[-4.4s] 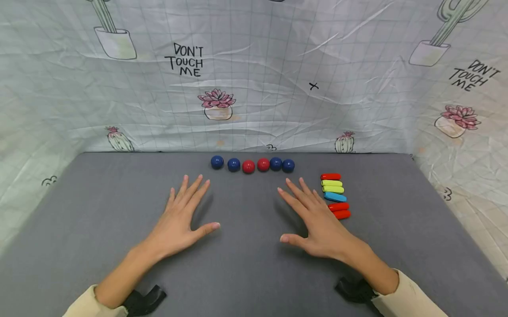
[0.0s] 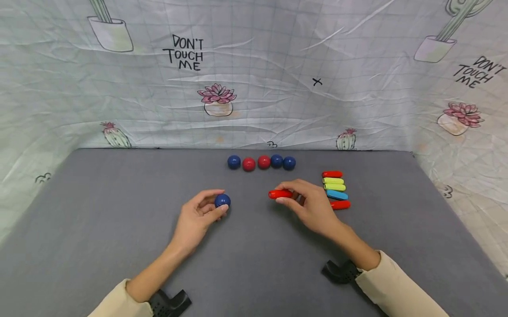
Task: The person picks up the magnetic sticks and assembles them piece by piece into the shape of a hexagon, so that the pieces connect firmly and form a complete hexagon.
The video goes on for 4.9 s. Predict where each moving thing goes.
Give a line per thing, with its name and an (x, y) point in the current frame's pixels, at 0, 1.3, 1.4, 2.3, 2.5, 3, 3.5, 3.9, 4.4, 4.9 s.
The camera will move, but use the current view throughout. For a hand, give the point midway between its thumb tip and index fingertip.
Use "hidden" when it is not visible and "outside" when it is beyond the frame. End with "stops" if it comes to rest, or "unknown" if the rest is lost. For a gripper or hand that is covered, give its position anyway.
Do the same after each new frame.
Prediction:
dark blue magnetic ball: (222, 202) (234, 214) (234, 214) (232, 219) (228, 224) (225, 225) (222, 224) stops
red magnetic stick: (280, 194) (255, 215) (255, 215) (253, 214) (249, 217) (245, 216) (242, 214) (239, 211) stops
left hand: (224, 201) (234, 214) (234, 214) (237, 217) (241, 220) (240, 222) (239, 218) (236, 215) stops
right hand: (275, 197) (249, 215) (249, 215) (250, 213) (248, 215) (250, 210) (262, 191) (287, 156) (286, 159) (285, 163)

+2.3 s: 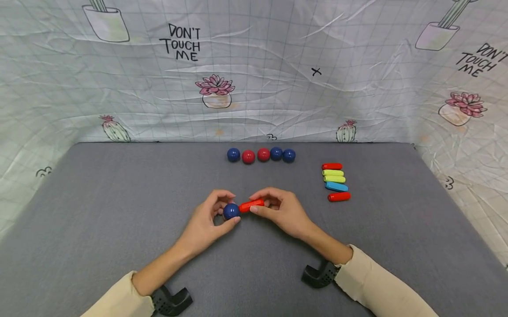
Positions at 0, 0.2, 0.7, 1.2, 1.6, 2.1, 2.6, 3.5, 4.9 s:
dark blue magnetic ball: (231, 211) (227, 217) (224, 217) (221, 216) (219, 215) (218, 214) (218, 214) (215, 213) (212, 211)
red magnetic stick: (252, 206) (248, 210) (244, 208) (241, 206) (238, 203) (235, 202) (236, 204) (233, 202) (229, 200)
dark blue magnetic ball: (289, 156) (289, 156) (289, 156) (289, 156) (289, 156) (288, 155) (288, 155) (291, 153) (245, 183)
left hand: (236, 210) (240, 212) (238, 214) (238, 210) (235, 208) (234, 206) (235, 207) (234, 204) (230, 201)
right hand: (249, 206) (247, 208) (249, 202) (260, 184) (286, 149) (285, 152) (284, 156) (288, 150) (246, 183)

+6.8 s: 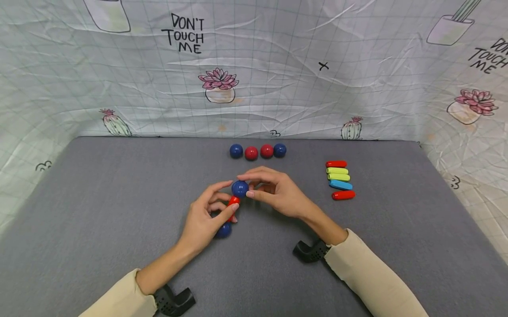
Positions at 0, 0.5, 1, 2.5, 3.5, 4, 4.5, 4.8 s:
red magnetic stick: (233, 209) (226, 212) (221, 215) (223, 217) stops
dark blue magnetic ball: (240, 188) (235, 193) (227, 190) stops
red magnetic stick: (344, 195) (344, 195) (344, 195) (344, 196) (316, 183) (292, 177) (266, 179) (254, 182)
right hand: (243, 187) (253, 177) (320, 168) (342, 198) (315, 186) (288, 180) (262, 181) (249, 185)

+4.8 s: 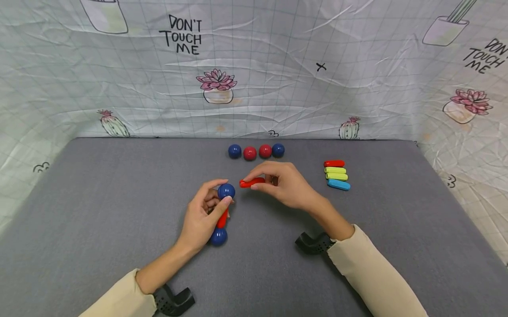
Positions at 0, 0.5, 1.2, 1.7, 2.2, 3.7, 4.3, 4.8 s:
dark blue magnetic ball: (219, 237) (219, 237) (224, 240) (226, 249) (229, 251) (228, 255) stops
red magnetic stick: (223, 218) (222, 218) (225, 221) (225, 227) (224, 229) stops
dark blue magnetic ball: (226, 192) (226, 192) (225, 196) (221, 204) (217, 206) (213, 209) stops
red magnetic stick: (252, 182) (248, 185) (245, 186) (238, 190) (235, 191) (228, 193) stops
right hand: (247, 185) (242, 187) (247, 185) (242, 187) (238, 186) (300, 175) (283, 158) (275, 152)

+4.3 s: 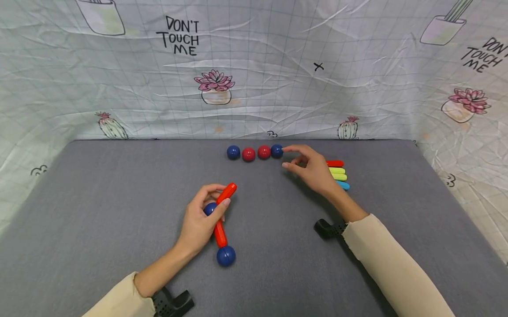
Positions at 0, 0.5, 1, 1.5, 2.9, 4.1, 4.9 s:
dark blue magnetic ball: (226, 256) (226, 257) (226, 257) (226, 256) (226, 256) (224, 257) (252, 263)
red magnetic stick: (220, 233) (220, 234) (220, 234) (220, 234) (220, 234) (219, 234) (237, 246)
dark blue magnetic ball: (211, 210) (211, 210) (212, 210) (212, 210) (212, 210) (211, 210) (222, 230)
red magnetic stick: (226, 194) (227, 193) (228, 193) (227, 194) (227, 194) (228, 195) (228, 208)
dark blue magnetic ball: (276, 151) (277, 151) (280, 158) (277, 156) (246, 180) (242, 181) (232, 186)
right hand: (282, 158) (274, 153) (274, 160) (272, 157) (241, 183) (242, 178) (236, 185)

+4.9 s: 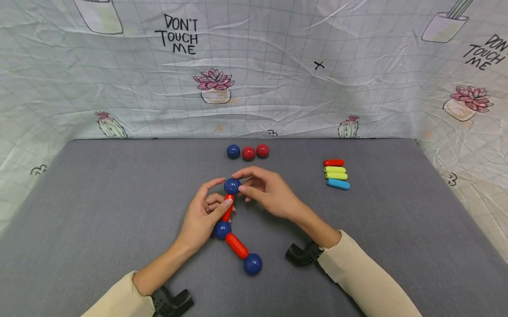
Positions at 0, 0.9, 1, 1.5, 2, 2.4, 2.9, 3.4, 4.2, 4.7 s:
dark blue magnetic ball: (252, 263) (269, 250) stops
red magnetic stick: (237, 246) (249, 240) stops
light blue magnetic stick: (338, 184) (338, 184) (338, 184) (338, 184) (338, 184) (338, 184) (338, 184) (337, 184) (305, 173) (269, 176)
right hand: (235, 184) (309, 179) (317, 179) (339, 180) (341, 181) (342, 180) (342, 181) (339, 185) (305, 174) (269, 177)

